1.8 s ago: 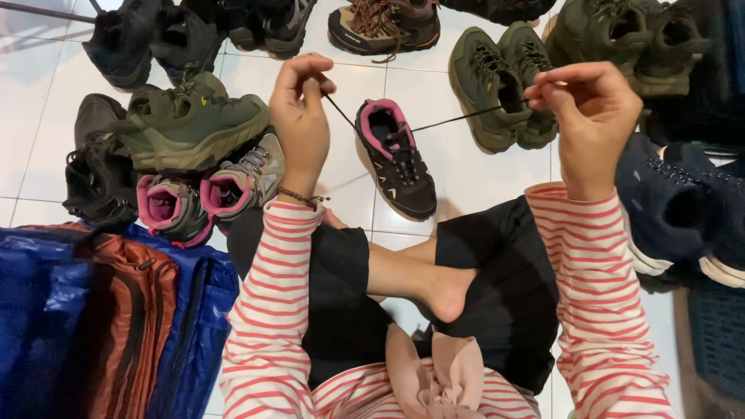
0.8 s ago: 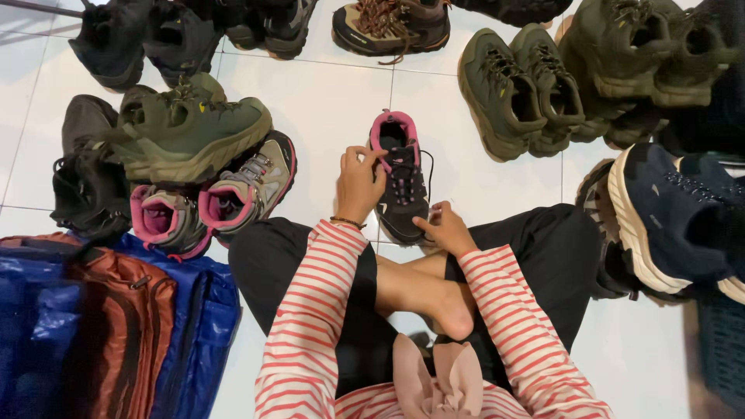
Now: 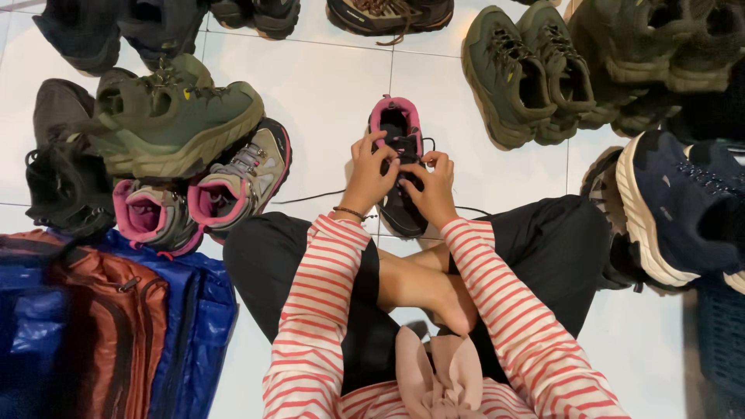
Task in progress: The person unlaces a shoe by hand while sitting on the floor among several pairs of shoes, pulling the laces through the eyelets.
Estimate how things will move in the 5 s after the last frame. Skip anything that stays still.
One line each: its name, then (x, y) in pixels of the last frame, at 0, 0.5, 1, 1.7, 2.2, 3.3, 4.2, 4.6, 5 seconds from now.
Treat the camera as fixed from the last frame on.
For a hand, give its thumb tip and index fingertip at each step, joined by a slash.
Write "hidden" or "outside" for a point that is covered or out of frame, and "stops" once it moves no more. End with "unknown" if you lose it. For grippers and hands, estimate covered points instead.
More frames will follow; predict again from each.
left hand: (397, 162)/(395, 160) (396, 174)/(394, 155) (377, 157)/(369, 168) (437, 210)/(458, 171) (401, 152)/(413, 168) (308, 188)/(287, 167) (372, 174)/(372, 176) (382, 142)/(373, 131) (401, 138)/(394, 139)
right hand: (403, 181)/(403, 169) (420, 167)/(434, 148) (448, 150)/(443, 163) (444, 222)/(434, 206) (430, 185)/(433, 166) (492, 153)/(504, 132) (429, 150)/(434, 155) stops

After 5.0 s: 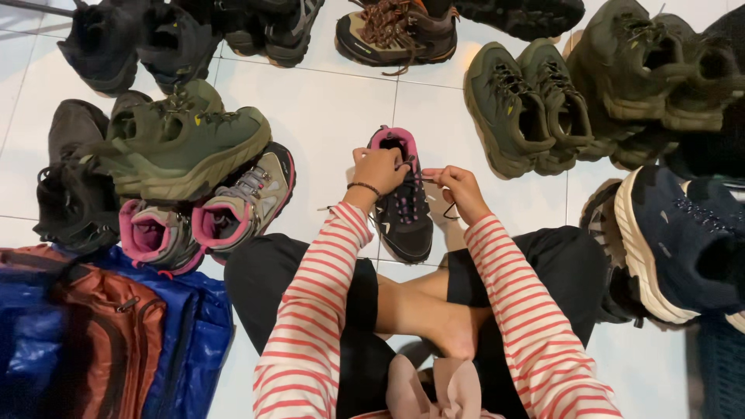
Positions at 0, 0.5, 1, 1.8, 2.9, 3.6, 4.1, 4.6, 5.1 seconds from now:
left hand: (406, 167)/(399, 167) (405, 162)/(402, 167) (394, 192)/(387, 203) (390, 170)/(400, 173) (410, 172)/(412, 169) (412, 178)/(404, 181) (396, 175)/(392, 185) (371, 171)/(374, 165) (364, 178)/(371, 182)
right hand: (432, 178)/(442, 185) (432, 177)/(440, 186) (435, 172)/(438, 182) (438, 158)/(429, 166) (411, 173)/(420, 170) (409, 181)/(417, 180) (414, 176)/(418, 172) (455, 162)/(458, 158) (460, 169)/(470, 164)

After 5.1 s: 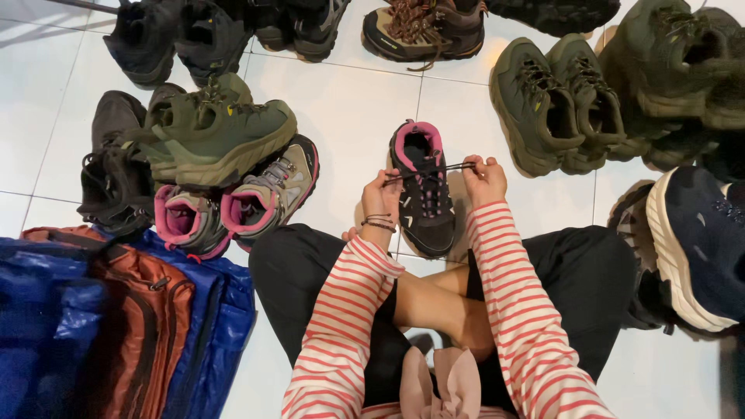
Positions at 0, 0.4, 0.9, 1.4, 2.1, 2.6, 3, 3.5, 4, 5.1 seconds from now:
black and pink hiking shoe: (421, 189) (419, 192) (415, 191) (416, 190) (417, 181) (414, 174) (418, 173) (422, 167) (486, 158) (672, 394)
left hand: (381, 169)/(388, 173) (398, 180)/(400, 183) (433, 207)/(433, 204) (419, 161)/(418, 160) (423, 160)/(422, 156) (418, 158)/(411, 146) (415, 159)/(408, 150) (426, 158)/(414, 162) (469, 174)/(452, 183) (427, 249)/(425, 254)
right hand: (478, 163)/(488, 158) (460, 168)/(463, 162) (423, 179)/(440, 176) (430, 176)/(440, 179) (422, 158)/(431, 143) (414, 150)/(418, 142) (423, 149)/(425, 150) (458, 160)/(467, 145) (471, 255)/(474, 236) (684, 378)/(699, 375)

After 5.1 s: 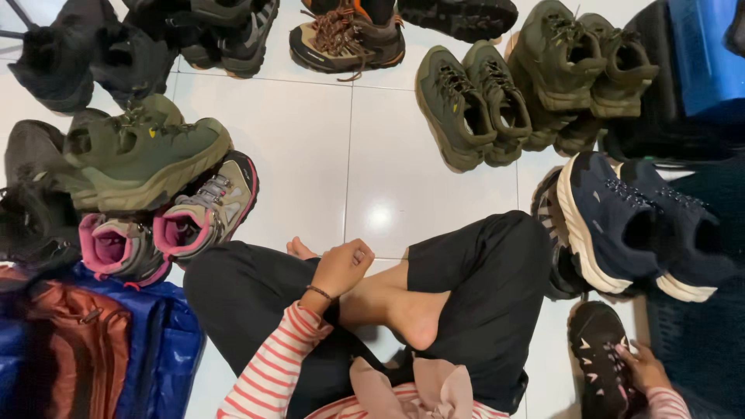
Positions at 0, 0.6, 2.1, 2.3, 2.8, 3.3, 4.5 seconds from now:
black and pink hiking shoe: (602, 361) hidden hidden (586, 337) stops
black and pink hiking shoe: (456, 14) (456, 14) (445, 46) (397, 144) (358, 197) (353, 198) (361, 197)
gray insole: hidden outside (475, 11) (428, 166) (395, 216) (377, 228) (371, 198)
left hand: (369, 256)/(369, 261) (358, 207)/(358, 212) (348, 200)/(351, 198) (334, 189)/(331, 176) (361, 210)/(353, 170) (364, 196)/(366, 187) (350, 182)/(362, 168)
right hand: (616, 344)/(629, 339) (536, 122)/(525, 100) (466, 97)/(454, 90) (430, 177)/(423, 173) (404, 240)/(414, 193) (369, 244)/(357, 200) (391, 222)/(398, 217)

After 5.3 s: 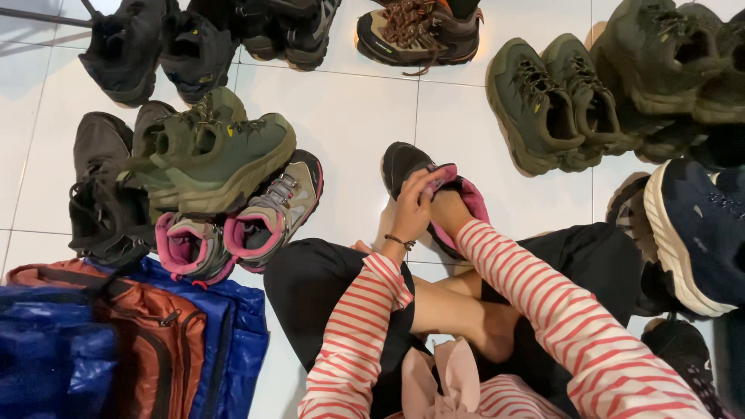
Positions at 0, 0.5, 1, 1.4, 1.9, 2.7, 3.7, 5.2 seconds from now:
black and pink hiking shoe: (433, 198) (434, 198) (434, 198) (434, 197) (435, 199) (469, 203) (462, 210) (454, 202)
left hand: (428, 188)/(443, 172) (424, 184)/(437, 166) (426, 184)/(439, 166) (426, 185)/(438, 166) (435, 189)/(438, 171) (476, 231)/(437, 210) (450, 202)/(446, 190) (424, 188)/(427, 191)
right hand: (427, 204)/(430, 205) (455, 231)/(453, 227) (451, 221)/(447, 215) (448, 231)/(452, 228) (453, 249)/(456, 242) (492, 177)/(480, 169) (486, 205)/(491, 200) (462, 189)/(473, 181)

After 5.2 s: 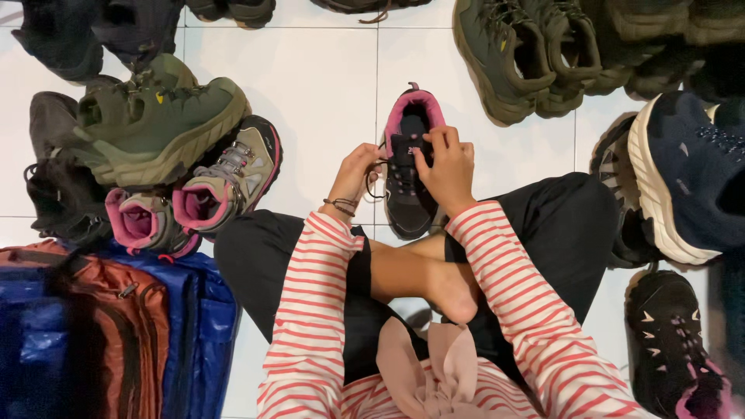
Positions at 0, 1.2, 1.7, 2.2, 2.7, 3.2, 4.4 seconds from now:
left hand: (380, 150)/(384, 153) (385, 151)/(385, 156) (372, 153)/(370, 154) (404, 188)/(405, 177) (407, 171)/(401, 171) (404, 182)/(396, 182) (402, 169)/(401, 162)
right hand: (416, 148)/(426, 139) (391, 123)/(394, 119) (451, 179)/(453, 174) (425, 175)/(428, 172) (432, 172)/(433, 171) (428, 179)/(430, 176) (430, 158)/(432, 165)

